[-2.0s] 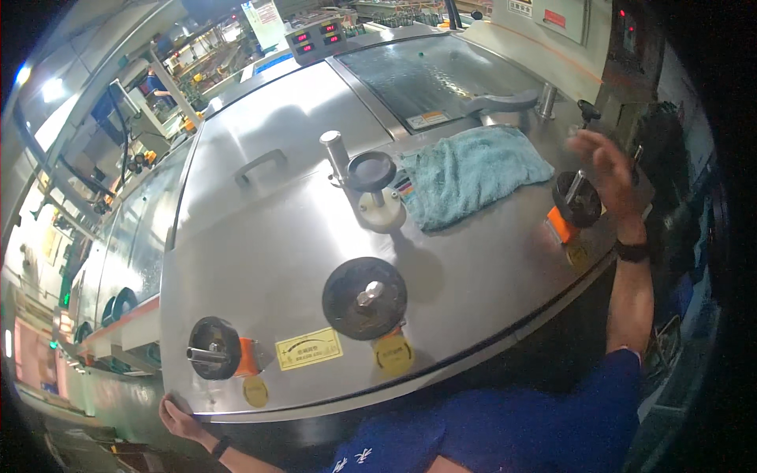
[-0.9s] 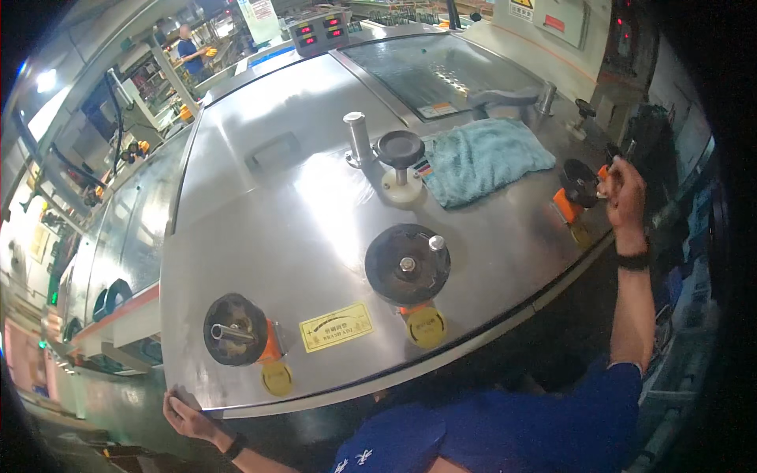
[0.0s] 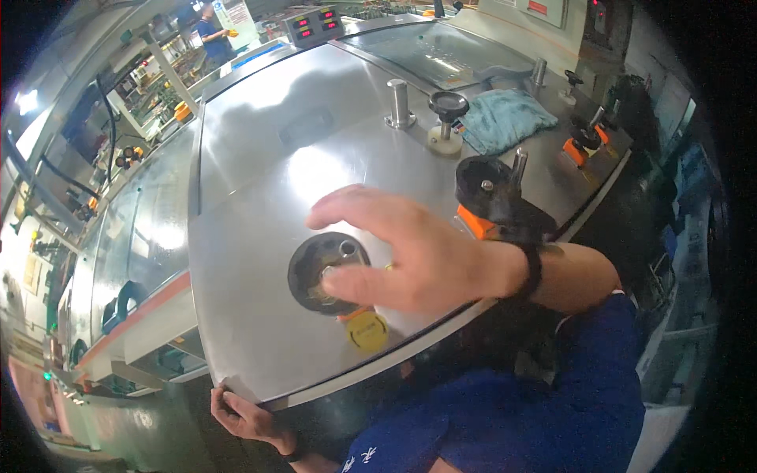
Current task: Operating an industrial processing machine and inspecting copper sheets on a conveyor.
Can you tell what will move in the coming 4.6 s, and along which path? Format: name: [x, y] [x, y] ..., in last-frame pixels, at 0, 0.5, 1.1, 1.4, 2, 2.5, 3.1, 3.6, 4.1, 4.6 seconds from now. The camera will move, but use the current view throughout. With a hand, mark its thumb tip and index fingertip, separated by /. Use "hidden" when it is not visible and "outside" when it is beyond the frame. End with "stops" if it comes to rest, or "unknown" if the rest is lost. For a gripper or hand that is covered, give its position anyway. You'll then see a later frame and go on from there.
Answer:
left hand: [223, 399]/[218, 388] [228, 404]/[223, 394] [229, 400]/[224, 389] [229, 400]/[224, 390] [222, 399]/[218, 390] [219, 401]/[214, 390] [219, 402]/[215, 391] [260, 413]/[242, 407] [446, 296]/[446, 282] [444, 286]/[443, 280]
right hand: [336, 279]/[324, 239] [295, 246]/[333, 270] [251, 246]/[272, 247] [311, 245]/[326, 256] [496, 133]/[491, 145] [454, 110]/[456, 114] [476, 111]/[469, 115] [593, 92]/[588, 91] [588, 96]/[578, 103] [585, 97]/[576, 103]

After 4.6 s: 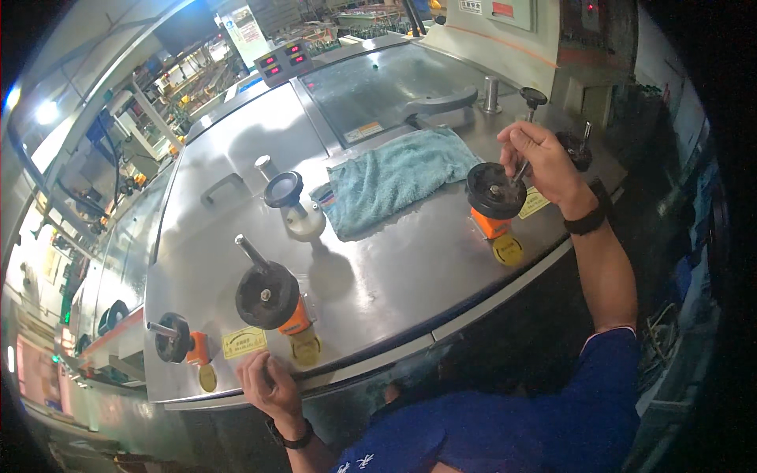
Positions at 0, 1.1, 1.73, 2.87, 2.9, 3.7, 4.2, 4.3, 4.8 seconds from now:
right hand: [513, 130]/[500, 141] [536, 135]/[521, 144] [535, 134]/[521, 141] [573, 110]/[572, 122] [564, 108]/[564, 122] [570, 110]/[568, 112] [566, 109]/[565, 111] [565, 109]/[564, 111] [604, 132]/[606, 131]

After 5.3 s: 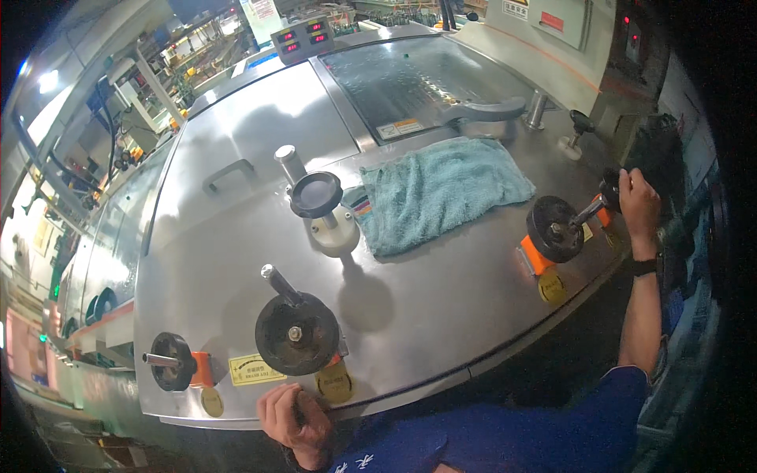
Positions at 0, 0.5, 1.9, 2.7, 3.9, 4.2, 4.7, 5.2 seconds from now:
black handwheel with metal crank handle: [614, 190] hidden [626, 203] stops
left hand: [296, 393]/[298, 390] [299, 394]/[298, 389] [301, 394]/[300, 393] [304, 396]/[302, 393] [300, 394]/[299, 392] [302, 393]/[301, 391] [304, 395]/[301, 391] [232, 408]/[230, 397]
right hand: [625, 172]/[632, 182] [620, 180]/[608, 165] [603, 171]/[603, 201] [589, 159]/[588, 183] [532, 134]/[538, 159] [530, 163]/[534, 188] [533, 171]/[526, 173] [545, 196]/[541, 177]

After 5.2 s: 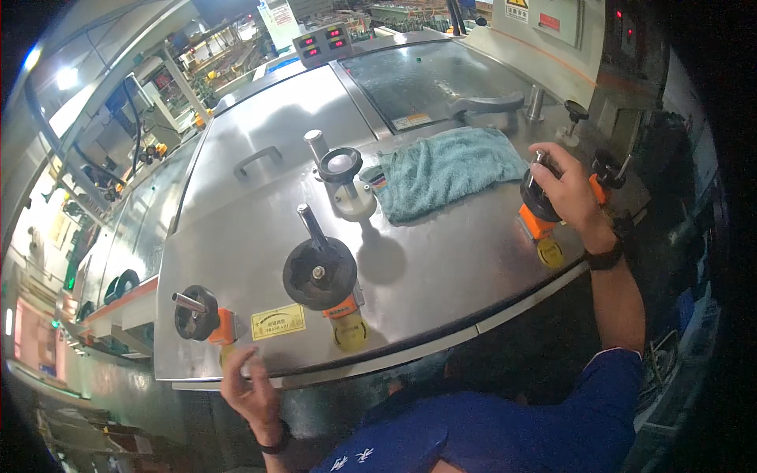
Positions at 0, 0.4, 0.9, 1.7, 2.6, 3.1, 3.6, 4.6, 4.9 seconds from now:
left hand: [250, 362]/[249, 351] [184, 342]/[183, 331] [171, 307]/[165, 294] [170, 304]/[168, 300] [174, 281]/[169, 277] [166, 295]/[150, 274] [168, 321]/[144, 304] [285, 335]/[273, 325] [282, 336]/[273, 327]
right hand: [536, 166]/[533, 152] [527, 174]/[528, 166] [548, 149]/[545, 140] [582, 179]/[576, 165] [578, 195]/[572, 197] stops

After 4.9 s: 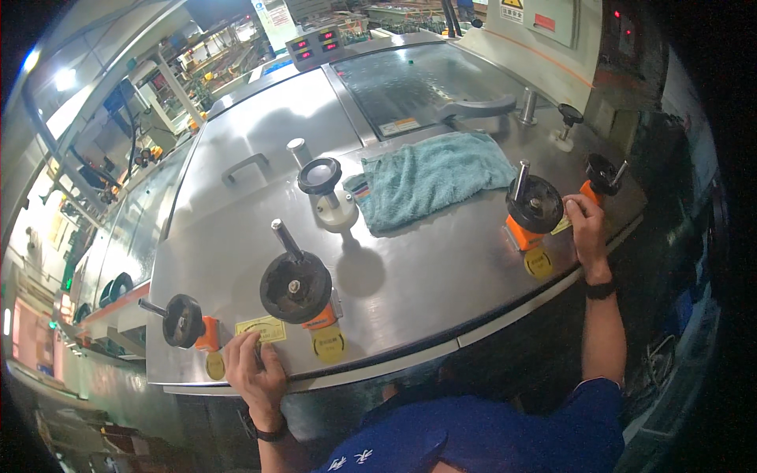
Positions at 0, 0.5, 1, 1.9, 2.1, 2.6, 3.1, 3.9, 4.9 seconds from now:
left hand: [264, 346]/[255, 337] [264, 345]/[256, 338] [263, 345]/[255, 338] [266, 346]/[259, 336] [266, 345]/[260, 337] [268, 343]/[261, 336] [196, 348]/[181, 341] [160, 333]/[160, 323] [164, 301]/[163, 290]
right hand: [572, 200]/[564, 202] [583, 195]/[576, 193] [610, 160]/[609, 151] [586, 146]/[593, 144] [585, 149]/[592, 154] [586, 140]/[592, 141] [540, 167]/[543, 136] [529, 185]/[532, 156] [518, 180]/[522, 149]

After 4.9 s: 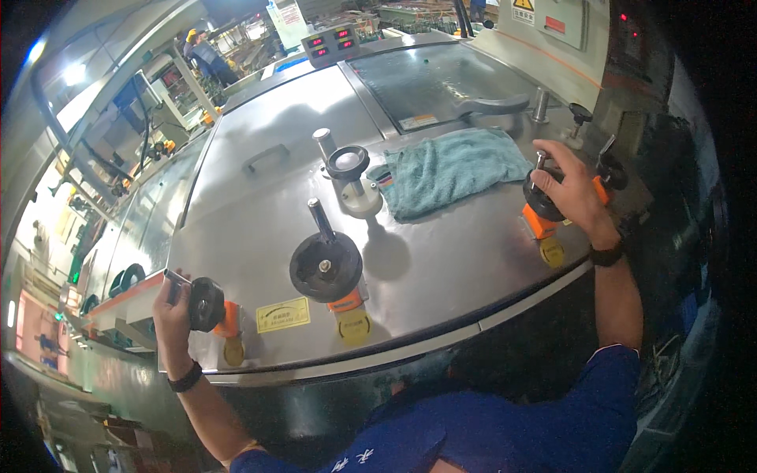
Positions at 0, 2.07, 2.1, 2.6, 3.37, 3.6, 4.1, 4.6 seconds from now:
black handwheel with metal crank handle: [325, 266] [323, 269] [325, 267] [338, 264] [344, 263] [344, 261] [349, 258] [350, 258]
left hand: [183, 286]/[182, 275] [205, 343]/[200, 335] stops
right hand: [535, 172]/[538, 144] [335, 211]/[333, 232] [339, 197]/[336, 219] [371, 209]/[362, 200] [359, 243]/[358, 229] [355, 234]/[350, 224] [349, 232]/[348, 214] [348, 240]/[348, 227]

